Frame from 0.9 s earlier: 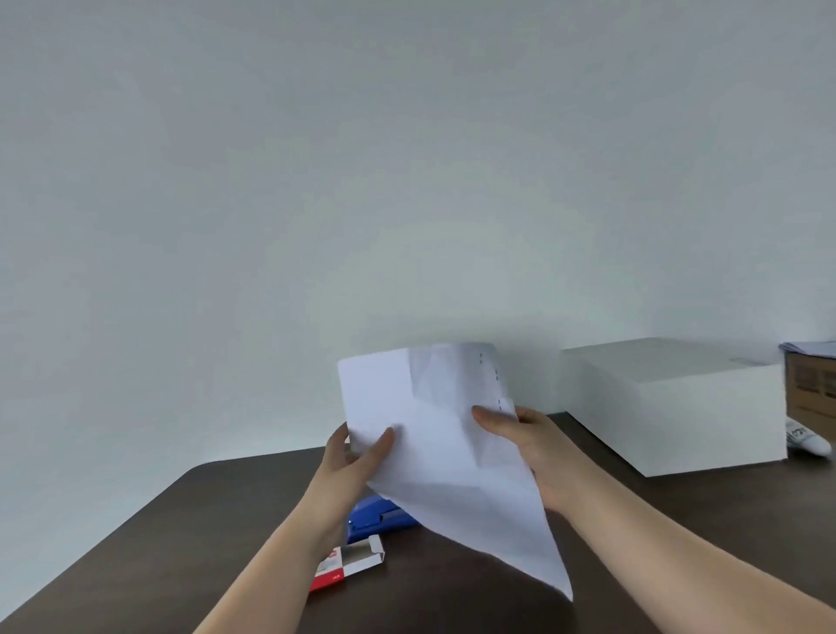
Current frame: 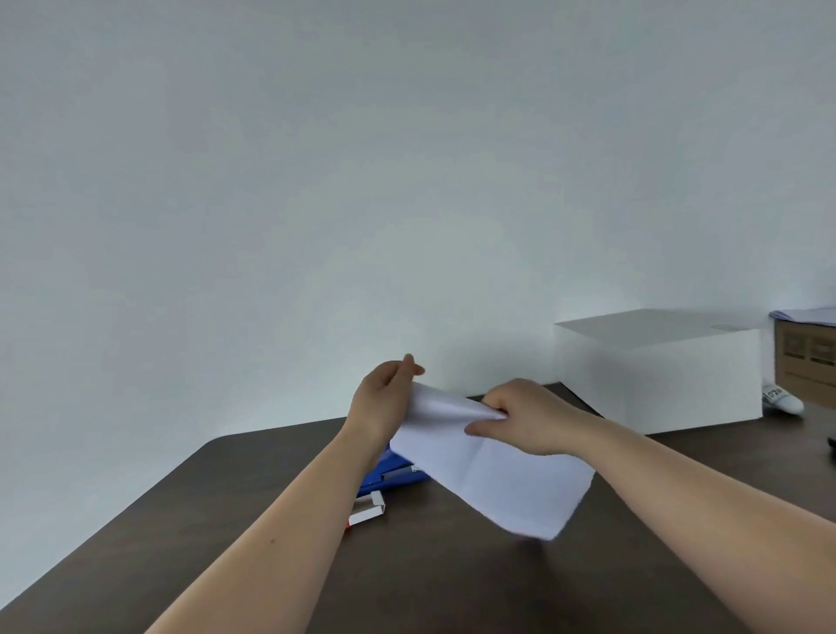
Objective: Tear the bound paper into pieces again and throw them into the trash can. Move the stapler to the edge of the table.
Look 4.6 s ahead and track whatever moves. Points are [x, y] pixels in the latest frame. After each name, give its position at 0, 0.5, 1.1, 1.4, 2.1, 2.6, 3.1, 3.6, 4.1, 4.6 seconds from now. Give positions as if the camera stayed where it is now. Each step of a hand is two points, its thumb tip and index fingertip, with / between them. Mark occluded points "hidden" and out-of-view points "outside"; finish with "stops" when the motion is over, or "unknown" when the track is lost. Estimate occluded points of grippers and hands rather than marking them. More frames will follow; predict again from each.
white stapled paper sheets: [486, 464] [574, 550] outside outside outside outside outside hidden hidden hidden
blue stapler: [392, 472] [392, 472] [392, 472] [392, 472] [392, 472] [392, 472] [392, 472] [392, 472] [409, 458] [425, 423]
left hand: [407, 354]/[426, 369] [505, 449]/[493, 502] outside outside outside outside [734, 605]/[732, 625] [425, 479]/[414, 457] [402, 457]/[384, 465] [425, 414]/[422, 412]
right hand: [467, 428]/[512, 418] [551, 433]/[592, 472] outside outside outside outside [730, 571]/[729, 577] [492, 506]/[488, 507] [451, 454]/[446, 453] [459, 430]/[453, 426]

